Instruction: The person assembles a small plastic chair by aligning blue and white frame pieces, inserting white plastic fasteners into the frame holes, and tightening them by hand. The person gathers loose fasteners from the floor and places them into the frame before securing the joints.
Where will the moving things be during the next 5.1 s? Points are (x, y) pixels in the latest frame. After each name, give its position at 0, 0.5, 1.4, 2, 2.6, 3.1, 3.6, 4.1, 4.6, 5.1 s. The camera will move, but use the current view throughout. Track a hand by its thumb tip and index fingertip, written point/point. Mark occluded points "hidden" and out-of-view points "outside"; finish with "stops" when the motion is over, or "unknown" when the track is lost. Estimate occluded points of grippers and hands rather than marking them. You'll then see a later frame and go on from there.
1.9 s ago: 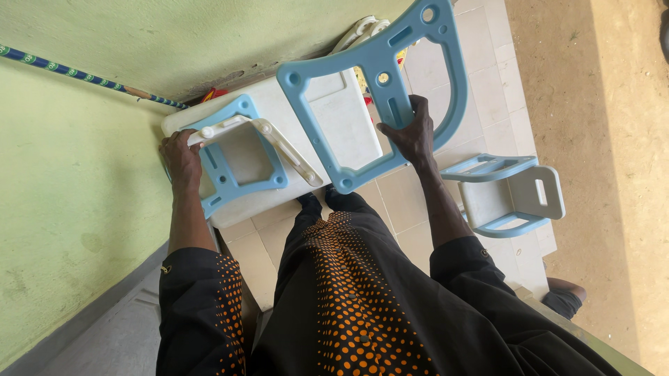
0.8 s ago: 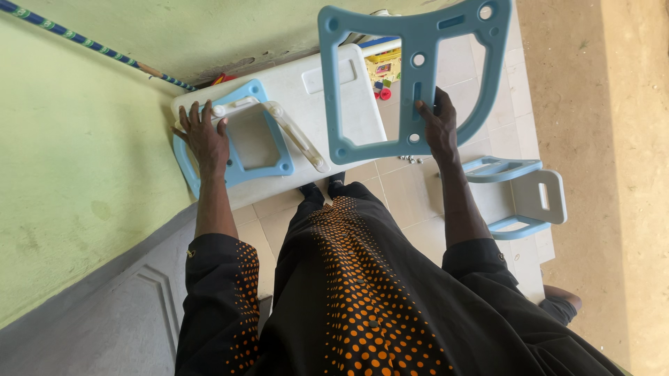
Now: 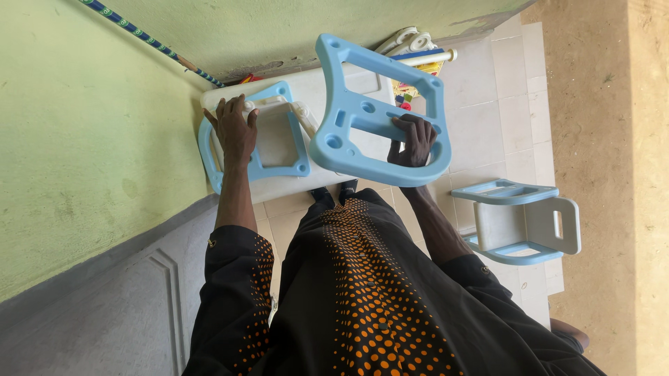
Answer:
light blue plastic chair side frame: (378, 113) (369, 120) (359, 119) (342, 90) (356, 89) (362, 83) (352, 96) (312, 102) (305, 80) (318, 103)
left hand: (257, 112)/(242, 96) (259, 107)/(244, 91) (302, 102)/(302, 110) (283, 112)/(297, 109) (298, 141)/(306, 125) (254, 148)/(275, 126) (269, 142)/(285, 135) (250, 158)/(268, 163) (277, 170)/(297, 164) (212, 194)/(237, 161)
right hand: (394, 136)/(395, 120) (386, 136)/(379, 126) (378, 134)/(369, 127) (384, 157)/(387, 130) (443, 96)/(424, 94) (456, 73)/(436, 76) (440, 53)/(432, 65) (400, 42)/(401, 30) (389, 96)/(371, 93) (396, 63)/(372, 82)

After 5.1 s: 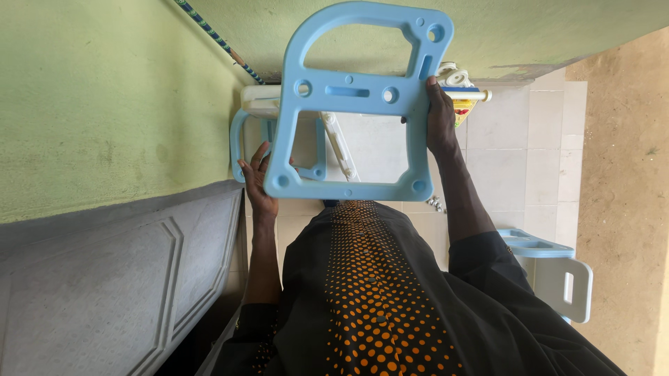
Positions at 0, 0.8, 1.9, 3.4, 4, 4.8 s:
light blue plastic chair side frame: (355, 101) (344, 129) (331, 127) (355, 140) (374, 136) (349, 147)
white plastic chair seat with backrest: (327, 121) (327, 121) (327, 121) (327, 121) (330, 110) (314, 116)
left hand: (239, 164)/(267, 142) (281, 155)/(294, 154) (278, 170)/(291, 163) (284, 163)/(296, 158) (280, 123)/(255, 88) (261, 119)/(259, 107)
right hand: (434, 77)/(408, 93) (402, 92)/(385, 105) (388, 88)/(388, 78) (422, 110)/(411, 125) (448, 109)/(434, 125) (415, 130)/(401, 146)

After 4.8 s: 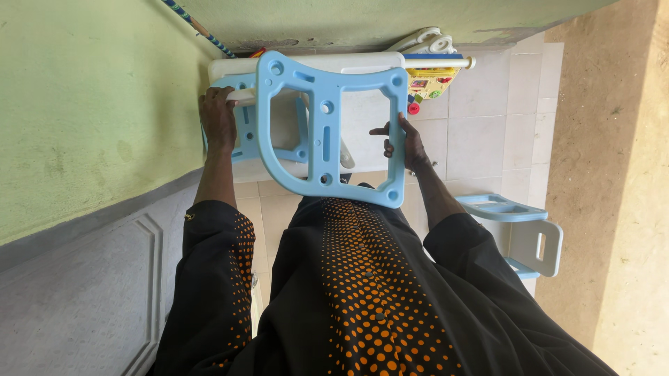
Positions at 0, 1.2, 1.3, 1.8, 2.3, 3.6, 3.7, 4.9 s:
light blue plastic chair side frame: (332, 131) (474, 119) (473, 120) (381, 108) (340, 119) (401, 125) (403, 123) (423, 124)
white plastic chair seat with backrest: (293, 99) (305, 97) (306, 97) (299, 103) (302, 102) (417, 85) (417, 83) (383, 101)
left hand: (234, 103)/(232, 89) (246, 114)/(239, 101) (249, 114)/(240, 101) (248, 114)/(237, 104) (248, 116)/(240, 108) (355, 74)/(354, 63) (355, 73)/(353, 62) (344, 62)/(344, 65)
right hand: (402, 112)/(388, 128) (396, 124)/(386, 140) (400, 124)/(388, 140) (398, 135)/(391, 136) (383, 145)/(377, 140) (420, 171)/(415, 170) (422, 171)/(418, 170) (482, 126)/(480, 130)

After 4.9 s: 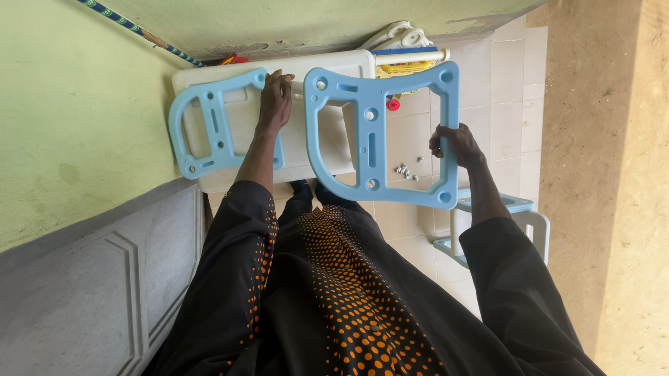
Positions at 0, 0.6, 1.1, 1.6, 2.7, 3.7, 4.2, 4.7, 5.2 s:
light blue plastic chair side frame: (378, 134) (382, 125) (377, 131) (372, 129) (372, 126) (374, 124) (375, 122) (373, 119) (372, 113)
left hand: (289, 78)/(292, 79) (307, 91)/(290, 77) (312, 90)/(287, 73) (277, 115)/(265, 113) (348, 171)/(371, 181) (321, 103)/(315, 115) (319, 103)/(314, 114) (318, 100)/(313, 111) (315, 96)/(309, 108)
right hand: (437, 132)/(436, 136) (440, 114)/(441, 118) (431, 126)/(431, 130) (428, 122)/(429, 126) (429, 119)/(429, 123) (421, 117)/(449, 96) (349, 127)/(385, 99) (347, 124)/(381, 95) (344, 119)/(380, 90)

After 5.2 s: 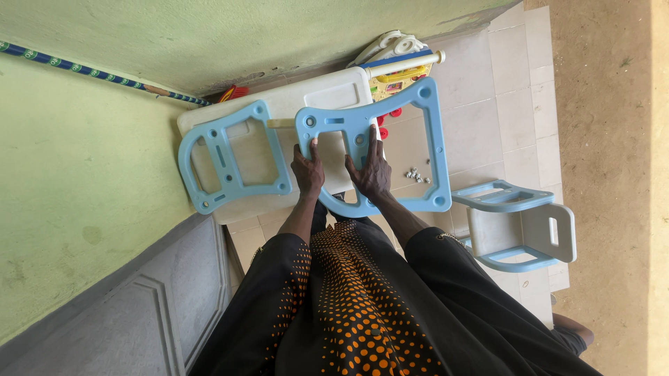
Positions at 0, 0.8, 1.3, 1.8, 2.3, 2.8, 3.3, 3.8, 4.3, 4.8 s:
light blue plastic chair side frame: (372, 148) (372, 148) (370, 146) (367, 143) (358, 142) (351, 140) (354, 147) (342, 151) (343, 143) (328, 144)
left hand: (315, 139)/(311, 149) (314, 137)/(308, 149) (311, 139)/(306, 150) (310, 140)/(306, 152) (307, 147)/(303, 158) (309, 153)/(303, 159) (323, 166)/(315, 171) (311, 169)/(308, 183) (314, 163)/(311, 178) (309, 170)/(305, 181)
right hand: (345, 158)/(377, 126) (344, 157)/(376, 125) (342, 159)/(374, 128) (366, 174)/(374, 174) (368, 181)/(374, 179) (371, 193)/(381, 184) (407, 239)/(433, 222) (412, 283)/(417, 282) (413, 294)/(411, 296) (426, 276)/(423, 276)

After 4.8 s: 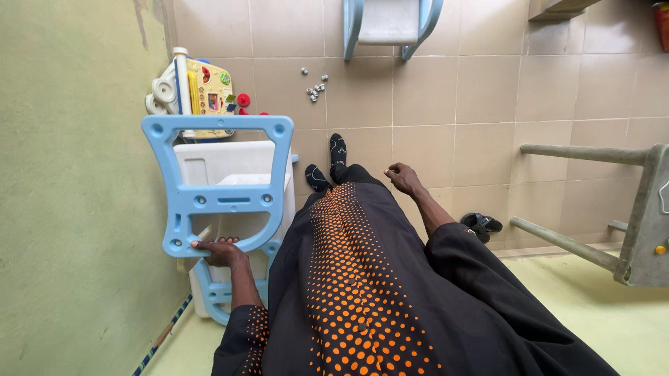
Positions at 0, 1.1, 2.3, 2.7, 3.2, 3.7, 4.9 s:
light blue plastic chair side frame: (222, 186) (227, 186) (207, 189) (207, 189) (207, 189) hidden hidden
small white plastic fastener: (321, 88) (321, 88) (321, 88) (321, 88) (321, 88) (321, 88) (341, 109)
left hand: (190, 243)/(212, 241) (187, 240)/(184, 261) (328, 124)/(325, 124) (331, 110)/(326, 110) (334, 104)/(328, 102) (339, 120)/(334, 119) (337, 121)/(329, 120)
right hand: (384, 170)/(390, 168) (340, 132)/(343, 127) (364, 120)/(369, 120) (353, 101)/(357, 102) (351, 99)/(354, 95) (351, 107)/(353, 100) (345, 110)/(341, 109)

